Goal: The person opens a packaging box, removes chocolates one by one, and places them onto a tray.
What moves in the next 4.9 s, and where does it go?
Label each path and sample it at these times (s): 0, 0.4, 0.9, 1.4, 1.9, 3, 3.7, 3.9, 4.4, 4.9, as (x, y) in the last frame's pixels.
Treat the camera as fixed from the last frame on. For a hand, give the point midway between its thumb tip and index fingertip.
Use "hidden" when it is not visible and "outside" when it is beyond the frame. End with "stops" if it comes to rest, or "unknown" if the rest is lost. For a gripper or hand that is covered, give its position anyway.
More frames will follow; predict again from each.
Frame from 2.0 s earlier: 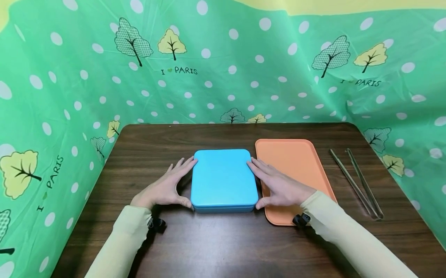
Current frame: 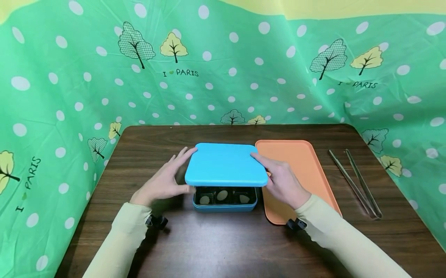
blue square tin lid: (226, 164) (229, 152) (231, 158) (226, 163) (212, 161) (167, 168) (154, 174) (154, 177) (155, 182) (157, 183)
left hand: (204, 168) (202, 160) (203, 157) (203, 160) (190, 161) (147, 162) (136, 170) (136, 172) (137, 177) (138, 179)
right hand: (261, 162) (262, 158) (271, 159) (262, 146) (247, 159) (201, 164) (186, 181) (187, 186) (183, 193) (183, 195)

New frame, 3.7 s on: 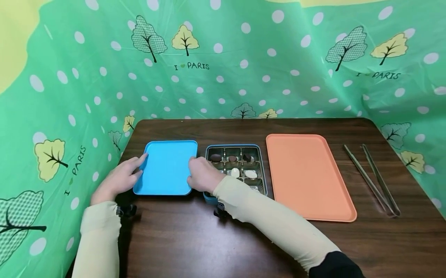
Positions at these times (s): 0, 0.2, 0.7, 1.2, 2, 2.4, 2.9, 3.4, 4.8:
blue square tin lid: (167, 167) (167, 169) (168, 174) stops
left hand: (150, 162) (150, 164) (150, 169) (152, 171) (152, 168) (173, 162) (206, 170) (215, 173) unknown
right hand: (197, 174) (197, 179) (194, 186) (194, 187) (191, 182) (190, 174) (230, 165) (276, 162) (389, 191)

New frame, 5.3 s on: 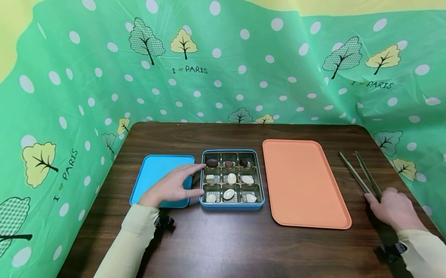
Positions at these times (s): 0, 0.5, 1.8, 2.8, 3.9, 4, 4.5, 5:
metal tongs: (369, 185) (372, 183) (312, 157) (262, 158) (237, 157) (237, 157) (233, 156) (233, 155)
right hand: (389, 198) (397, 199) (333, 167) (285, 168) (250, 160) (249, 159) (245, 159) (244, 156)

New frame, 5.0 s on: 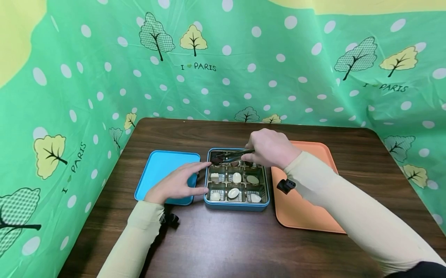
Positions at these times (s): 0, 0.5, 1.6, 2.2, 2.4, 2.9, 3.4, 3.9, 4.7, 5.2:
metal tongs: (240, 155) (240, 155) (241, 154) (244, 156) (246, 157) (249, 155) (265, 150) (294, 146) (319, 157) (315, 163)
dark oval chocolate: (217, 160) (217, 160) (218, 159) (217, 160) (217, 160) (219, 156) (233, 146) (257, 140) (286, 150) (282, 158)
right hand: (251, 156) (251, 155) (252, 159) (256, 162) (257, 162) (264, 158) (278, 152) (311, 151) (334, 161) (328, 168)

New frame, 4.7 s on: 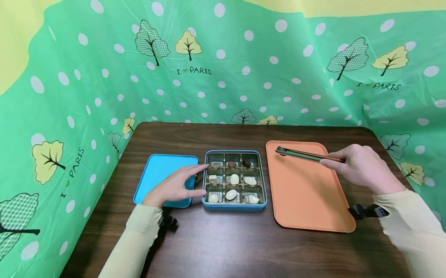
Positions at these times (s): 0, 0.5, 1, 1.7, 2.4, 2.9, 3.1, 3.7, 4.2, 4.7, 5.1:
metal tongs: (314, 157) (311, 162) (310, 162) (305, 157) (282, 160) (264, 161) (262, 161) (257, 158) (253, 157) stops
dark oval chocolate: (281, 151) (278, 159) (275, 161) stops
right hand: (329, 160) (324, 167) (325, 166) (323, 161) (300, 167) (282, 167) (279, 167) (276, 167) (276, 160) (266, 164) (265, 165)

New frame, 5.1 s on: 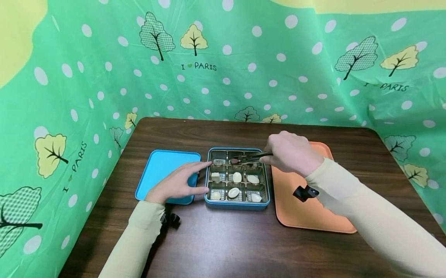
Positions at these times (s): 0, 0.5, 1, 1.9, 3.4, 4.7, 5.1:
metal tongs: (257, 156) (260, 157) (262, 157) (275, 157) (328, 166) (328, 165) (311, 163)
reddish-brown chocolate: (235, 161) (235, 160) (236, 159) (241, 154) (292, 159) (301, 164) (301, 164)
right hand: (270, 164) (280, 164) (283, 167) (291, 166) (348, 171) (348, 170) (334, 169)

